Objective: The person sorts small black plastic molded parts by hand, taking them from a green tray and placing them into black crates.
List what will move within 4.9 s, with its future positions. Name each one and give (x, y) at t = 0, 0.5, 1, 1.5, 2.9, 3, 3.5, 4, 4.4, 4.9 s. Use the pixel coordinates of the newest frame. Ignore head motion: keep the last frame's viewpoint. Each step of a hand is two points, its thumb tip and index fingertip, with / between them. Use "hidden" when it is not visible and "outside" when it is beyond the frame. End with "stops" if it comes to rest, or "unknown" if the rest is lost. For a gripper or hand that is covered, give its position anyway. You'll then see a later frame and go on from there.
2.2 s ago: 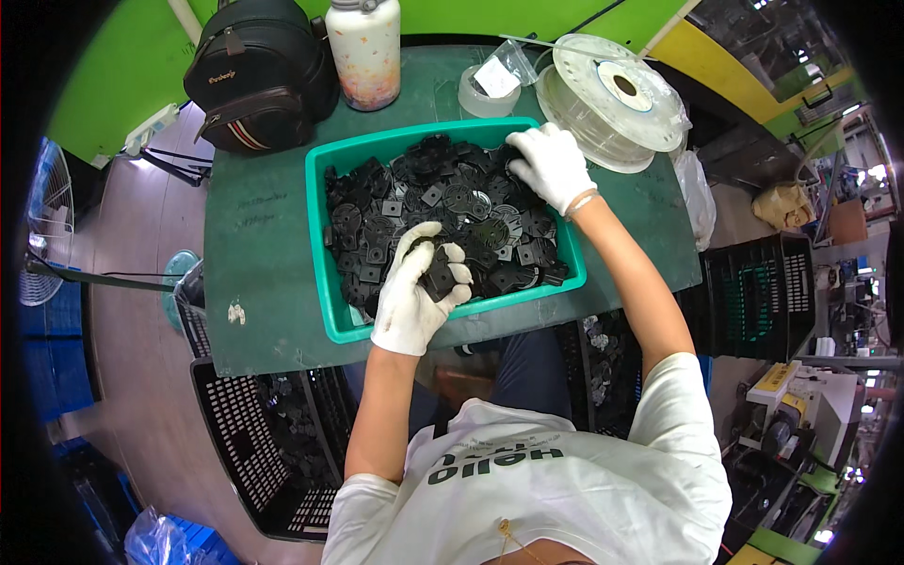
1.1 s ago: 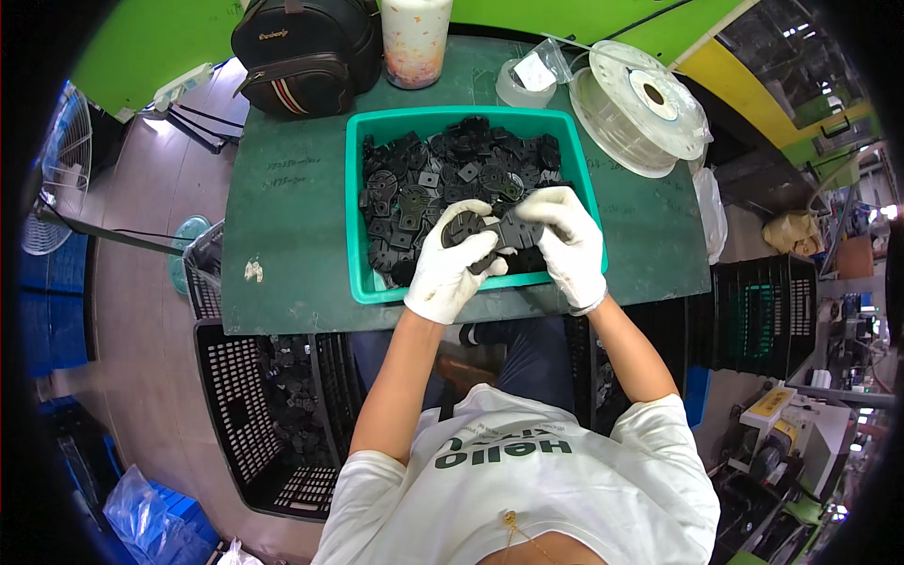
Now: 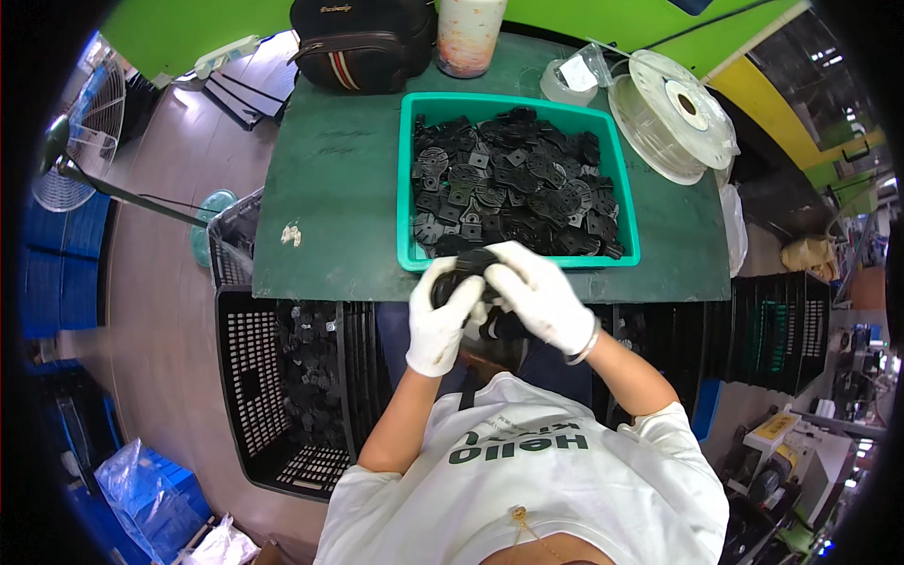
small stack of black plastic parts: (449, 285) (446, 302) (286, 363) (315, 334) (468, 211) (466, 211) (621, 341) hidden hidden hidden
black plastic molded part: hidden hidden hidden hidden (506, 182) (523, 187) (710, 304) (645, 305) (537, 302) (538, 313)
left hand: (475, 280)/(474, 263) (473, 293)/(469, 279) (297, 352)/(288, 346) (325, 311)/(323, 307) (408, 188)/(471, 176) (408, 188)/(468, 177) (629, 348)/(636, 324) (604, 313)/(626, 302) (543, 285)/(549, 276) (519, 281)/(551, 289)
right hand: (492, 269)/(482, 254) (488, 295)/(478, 278) (575, 215)/(569, 207) (599, 160)/(593, 151) (525, 200)/(509, 187) (536, 199)/(520, 193) (715, 322)/(703, 299) (650, 328)/(646, 312) (614, 251)/(615, 243) (629, 209)/(631, 192)

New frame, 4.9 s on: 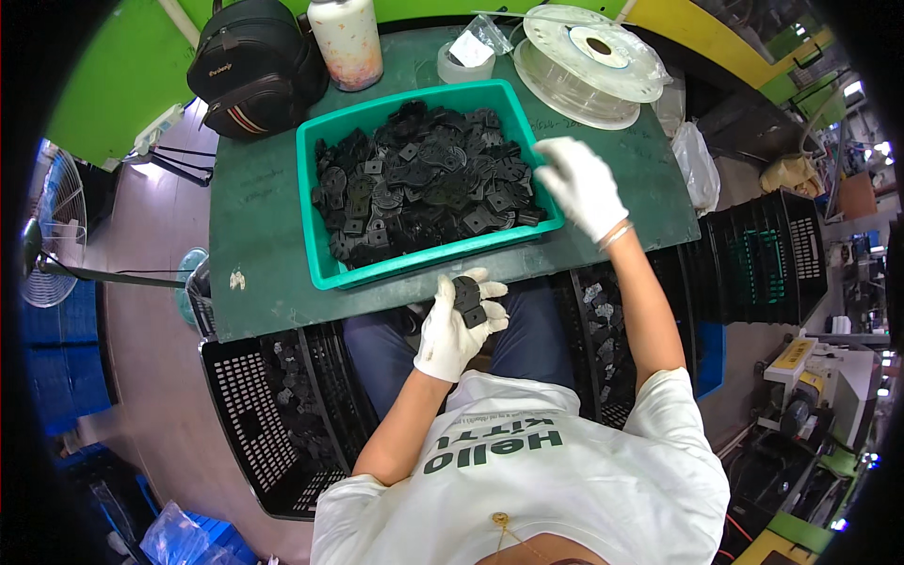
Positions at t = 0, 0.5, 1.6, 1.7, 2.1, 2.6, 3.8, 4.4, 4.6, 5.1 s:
black plastic molded part: (469, 301) (467, 298) (463, 309) (463, 309) (477, 305) (487, 298) (500, 304) (596, 279) (609, 289) (624, 316)
handful of black plastic parts: hidden hidden (511, 164) (516, 203) (514, 180) (486, 192) (607, 219) (620, 285) (630, 319) hidden
black plastic molded part: hidden hidden hidden hidden hidden hidden hidden (616, 273) (641, 301) (639, 329)
left hand: (438, 274)/(481, 273) (436, 273)/(482, 272) (437, 283)/(477, 282) (437, 284)/(477, 283) (449, 279)/(489, 278) (461, 269)/(501, 272) (514, 284)/(520, 285) (612, 281)/(614, 265) (631, 295)/(626, 288) (639, 328)/(639, 320)
right hand: (542, 170)/(540, 151) (522, 166)/(511, 160) (522, 173)/(503, 158) (533, 202)/(506, 193) (523, 186)/(504, 177) (489, 204)/(479, 183) (634, 198)/(613, 190) (653, 264)/(634, 256) (649, 298)/(635, 299) (651, 337)/(641, 319)

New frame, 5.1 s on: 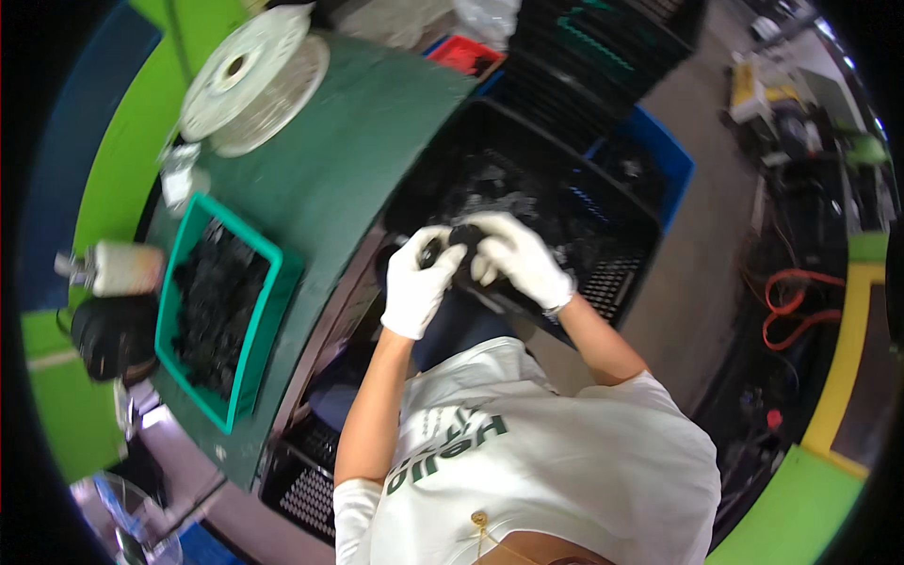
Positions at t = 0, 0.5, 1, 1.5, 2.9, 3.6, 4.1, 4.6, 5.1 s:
black plastic molded part: (429, 253) (440, 270) (340, 345) (280, 350) (289, 351) (281, 357) (296, 361) (300, 363) (291, 368)
black plastic molded part: (468, 243) (650, 175) hidden hidden hidden hidden hidden hidden hidden
black plastic molded part: hidden hidden hidden (274, 301) (289, 325) (285, 325) (436, 229) hidden hidden
left hand: (459, 248)/(455, 239) (446, 258)/(457, 257) (334, 324)/(353, 323) (270, 334)/(281, 316) (292, 333)/(286, 325) (287, 338)/(277, 331) (281, 349)/(294, 329) (257, 373)/(287, 327) (253, 382)/(279, 334)
right hand: (489, 238)/(474, 225) (648, 166)/(631, 159) (274, 284)/(262, 266) (306, 307)/(282, 309) (250, 244)/(225, 237) (290, 310)/(284, 293) (427, 244)/(425, 223) (270, 275)/(252, 283) (242, 269)/(239, 260)

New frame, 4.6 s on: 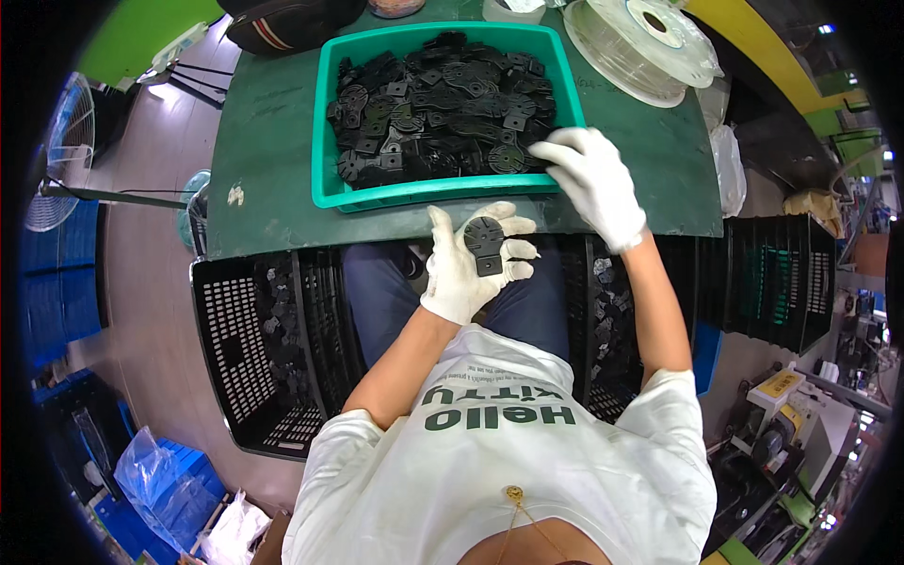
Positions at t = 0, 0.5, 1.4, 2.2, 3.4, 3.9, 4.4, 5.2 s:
black plastic molded part: (484, 244) (465, 235) (460, 237) (481, 240) (496, 236) (462, 231) (478, 232) (500, 265)
black plastic molded part: hidden (529, 113) (603, 210) hidden hidden hidden hidden hidden
black plastic molded part: hidden hidden hidden hidden (527, 219) (498, 220) (503, 219) (523, 240)
black plastic molded part: hidden hidden hidden hidden hidden hidden (509, 208) (558, 231)
left hand: (430, 199)/(508, 209) (413, 199)/(484, 199) (467, 212)/(480, 199) (488, 218)/(499, 210) (513, 225)/(521, 220) (485, 217)/(490, 213) (493, 221)/(500, 206) (508, 239)/(501, 221)
right hand: (560, 170)/(546, 155) (534, 129)/(537, 119) (606, 222)/(596, 209) (627, 263)/(629, 256) (546, 239)/(535, 222) (550, 137)/(535, 126) (514, 244)/(511, 215) (572, 247)/(578, 227)

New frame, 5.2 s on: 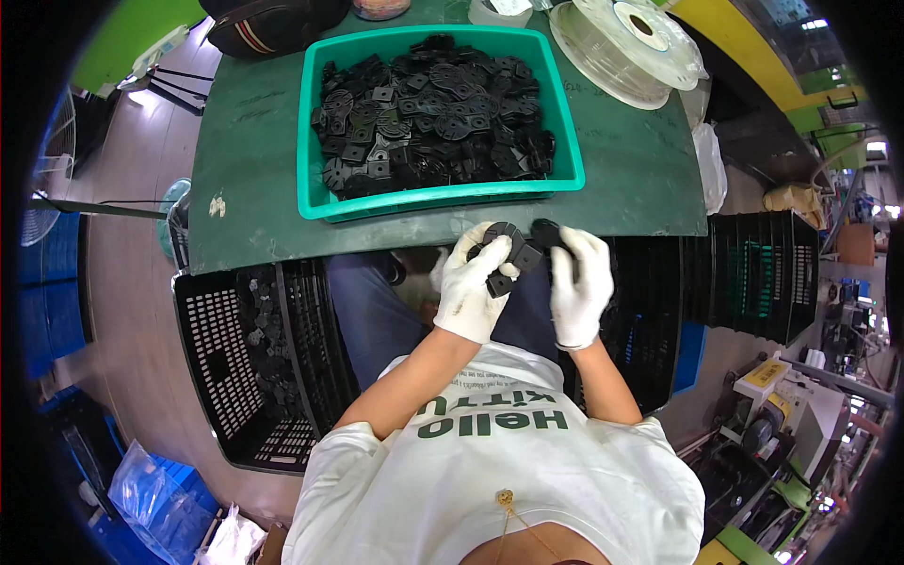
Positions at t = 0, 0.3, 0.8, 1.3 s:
black plastic molded part: (490, 271) (485, 297) (494, 396) (473, 361)
black plastic molded part: (513, 246) (508, 282) (508, 392) (490, 348)
black plastic molded part: (548, 236) (622, 293) hidden hidden
left hand: (498, 245)/(491, 227) (496, 267)/(496, 255) (514, 408)/(526, 397) (489, 353)/(506, 330)
right hand: (562, 251)/(568, 231) (622, 289)/(626, 280) (546, 164)/(526, 151) (540, 173)/(524, 153)

